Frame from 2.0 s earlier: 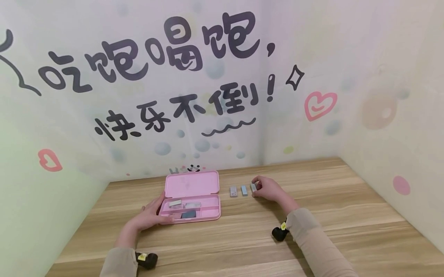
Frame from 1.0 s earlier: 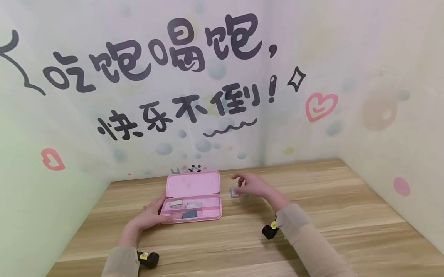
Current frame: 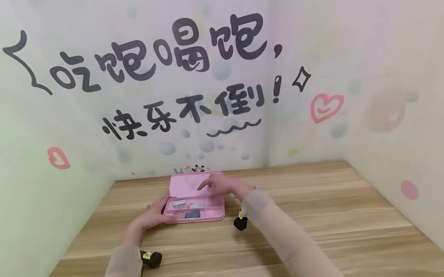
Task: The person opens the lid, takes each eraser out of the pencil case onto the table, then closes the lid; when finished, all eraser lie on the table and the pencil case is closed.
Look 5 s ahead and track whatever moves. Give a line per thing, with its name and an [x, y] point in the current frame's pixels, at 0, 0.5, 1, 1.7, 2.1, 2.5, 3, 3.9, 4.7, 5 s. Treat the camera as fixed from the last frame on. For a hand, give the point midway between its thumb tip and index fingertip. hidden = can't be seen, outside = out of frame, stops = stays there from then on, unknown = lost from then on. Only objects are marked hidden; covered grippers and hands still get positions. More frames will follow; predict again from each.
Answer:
pale lavender-white eraser: [197, 205] [197, 205] [197, 205] [197, 205] [198, 203] [201, 199] [212, 191] [234, 194] [254, 190] [259, 189]
right hand: [204, 194] [199, 200] [196, 201] [195, 202] [199, 201] [201, 196] [211, 189] [234, 194] [254, 191] [258, 190]

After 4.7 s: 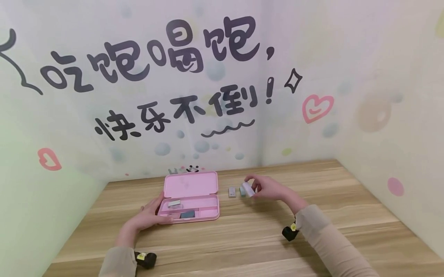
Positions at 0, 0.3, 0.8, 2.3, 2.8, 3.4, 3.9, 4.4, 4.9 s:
pale lavender-white eraser: [248, 189] [253, 188] [259, 187] [263, 187] [263, 187] hidden hidden [262, 187] [262, 187]
right hand: [248, 190] [252, 190] [259, 188] [262, 187] [262, 187] [247, 186] [222, 194] [199, 202] [185, 201]

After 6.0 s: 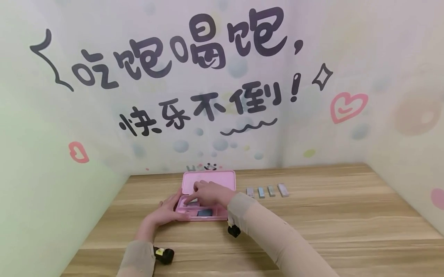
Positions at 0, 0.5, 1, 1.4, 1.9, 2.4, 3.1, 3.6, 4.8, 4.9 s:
pink-purple eraser: [193, 205] [193, 205] [195, 202] [202, 197] [211, 191] [218, 191] [232, 192] [243, 195] [251, 202] [251, 202]
right hand: [191, 201] [193, 203] [193, 200] [200, 197] [210, 192] [217, 192] [232, 192] [241, 195] [249, 203] [249, 203]

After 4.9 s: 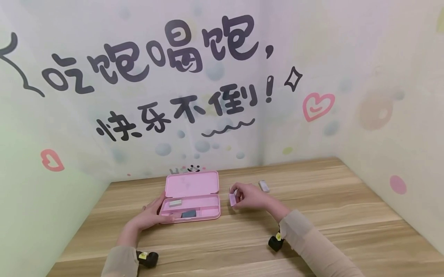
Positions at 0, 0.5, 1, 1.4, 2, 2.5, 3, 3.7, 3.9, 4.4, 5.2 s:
right hand: [231, 201] [232, 203] [234, 205] [233, 206] [232, 204] [213, 192] [188, 196] [175, 200] stops

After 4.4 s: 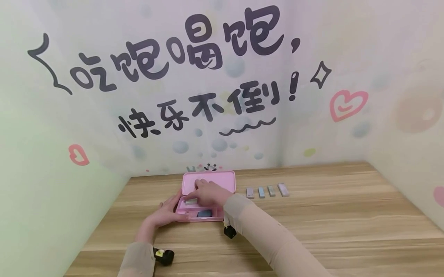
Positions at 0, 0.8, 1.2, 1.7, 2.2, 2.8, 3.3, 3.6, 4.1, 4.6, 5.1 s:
cream eraser: [191, 202] [194, 200] [199, 198] [211, 202] [220, 203] [230, 203] [243, 202] [251, 202] [259, 202] [262, 205] [264, 207]
right hand: [190, 199] [193, 200] [198, 198] [210, 200] [218, 202] [229, 203] [242, 203] [250, 204] [257, 204] [260, 206] [262, 208]

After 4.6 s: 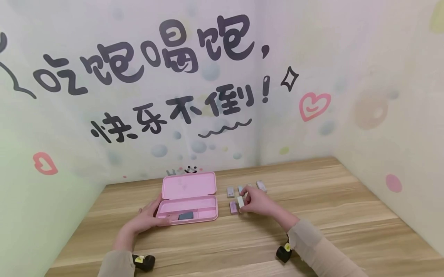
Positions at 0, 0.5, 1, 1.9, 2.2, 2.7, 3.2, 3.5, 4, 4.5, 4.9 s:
right hand: [240, 204] [241, 205] [242, 206] [235, 203] [217, 202] [194, 207] [188, 212] stops

